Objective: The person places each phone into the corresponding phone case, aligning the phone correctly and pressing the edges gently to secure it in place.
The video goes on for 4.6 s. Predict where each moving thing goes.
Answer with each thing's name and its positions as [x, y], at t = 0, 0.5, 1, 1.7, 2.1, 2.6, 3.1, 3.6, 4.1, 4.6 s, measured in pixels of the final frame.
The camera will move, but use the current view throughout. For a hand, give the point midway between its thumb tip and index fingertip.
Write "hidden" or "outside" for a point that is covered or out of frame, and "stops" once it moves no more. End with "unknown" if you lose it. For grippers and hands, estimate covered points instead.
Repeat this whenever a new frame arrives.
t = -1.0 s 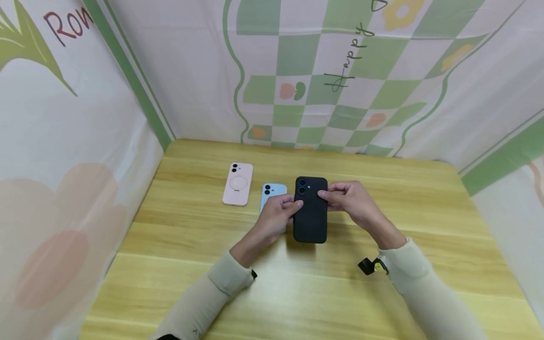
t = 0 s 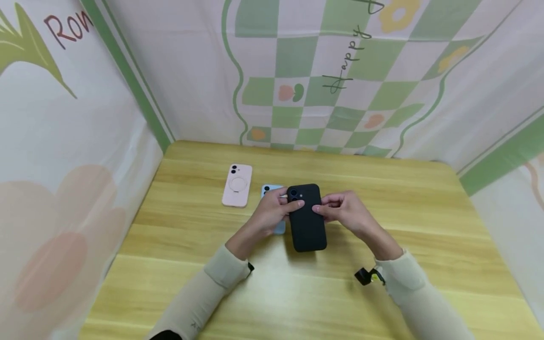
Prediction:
phone in black case: [307, 217] [302, 205] [304, 214] [307, 216] [302, 209] [302, 210] [303, 210] [302, 208] [298, 203] [297, 203]
left hand: [315, 198] [306, 188] [308, 194] [312, 197] [306, 191] [306, 191] [306, 192] [304, 191] [298, 188] [297, 187]
right hand: [326, 210] [324, 210] [327, 218] [331, 209] [338, 202] [337, 203] [338, 203] [338, 202] [331, 213] [330, 218]

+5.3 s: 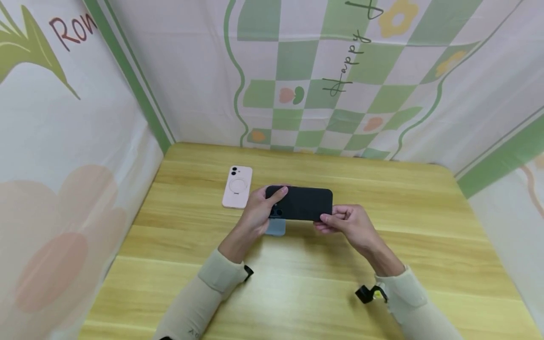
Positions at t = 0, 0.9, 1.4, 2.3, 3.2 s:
phone in black case: [299, 203] [308, 213] [309, 212] [321, 213] [321, 219]
left hand: [299, 187] [313, 201] [318, 201] [329, 209] [323, 217]
right hand: [331, 218] [331, 209] [330, 212] [341, 218] [341, 222]

